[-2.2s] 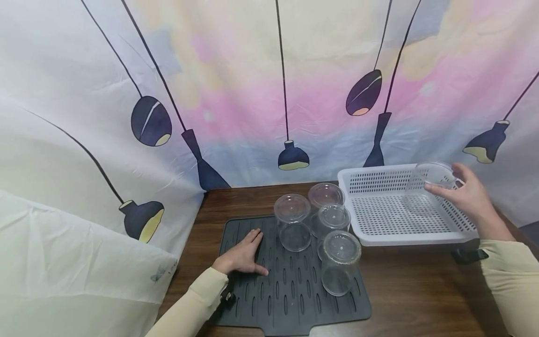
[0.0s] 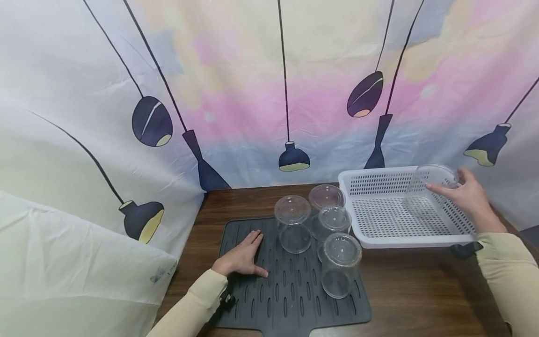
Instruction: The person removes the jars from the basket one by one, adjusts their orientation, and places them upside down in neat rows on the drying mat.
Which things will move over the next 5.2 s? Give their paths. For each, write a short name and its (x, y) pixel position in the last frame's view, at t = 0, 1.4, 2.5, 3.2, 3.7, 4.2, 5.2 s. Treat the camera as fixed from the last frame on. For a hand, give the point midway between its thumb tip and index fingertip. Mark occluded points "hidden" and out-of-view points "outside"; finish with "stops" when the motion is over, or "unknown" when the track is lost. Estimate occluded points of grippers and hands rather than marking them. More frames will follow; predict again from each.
large clear plastic jar: (429, 192) (429, 192) (423, 179) (420, 177) (418, 176) (414, 173) (407, 171)
right hand: (443, 176) (442, 180) (427, 167) (422, 165) (419, 166) (413, 163) (403, 163)

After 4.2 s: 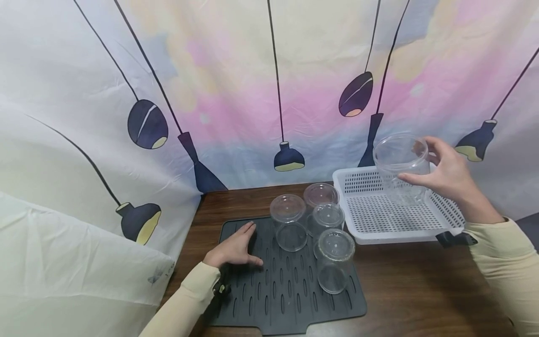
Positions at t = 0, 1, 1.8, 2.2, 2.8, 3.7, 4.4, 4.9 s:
large clear plastic jar: (403, 169) (396, 167) (382, 161) (373, 162) (363, 166) (347, 173) (338, 180) (334, 181)
left hand: (252, 244) (255, 220) (268, 202) (273, 197) (282, 190) (289, 185) (299, 181) (302, 180)
right hand: (403, 159) (393, 159) (377, 160) (367, 161) (354, 166) (339, 174) (324, 181) (319, 184)

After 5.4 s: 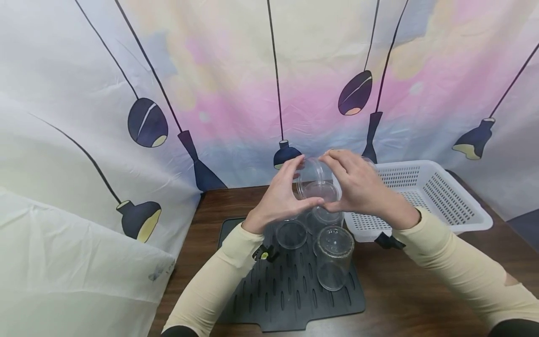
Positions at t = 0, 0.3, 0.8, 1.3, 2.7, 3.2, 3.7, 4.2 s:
left hand: (308, 178) (307, 177) (306, 177) (300, 176) (295, 174) (293, 175) (291, 177) (279, 182)
right hand: (315, 182) (313, 183) (314, 184) (331, 172) (347, 165) stops

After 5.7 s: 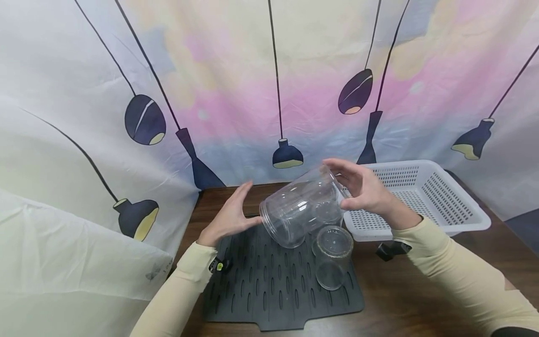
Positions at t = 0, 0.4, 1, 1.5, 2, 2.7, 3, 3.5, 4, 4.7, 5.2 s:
large clear plastic jar: (303, 205) (301, 209) (299, 213) (296, 216) (293, 224) (289, 234) (288, 240) (287, 245) (287, 248) (287, 251) (289, 253)
left hand: (253, 200) (252, 207) (253, 218) (255, 228) unknown
right hand: (324, 183) (317, 190) (308, 198) (300, 205) (292, 213) (284, 224) (282, 229) (277, 236) (276, 240) (274, 244) (273, 246)

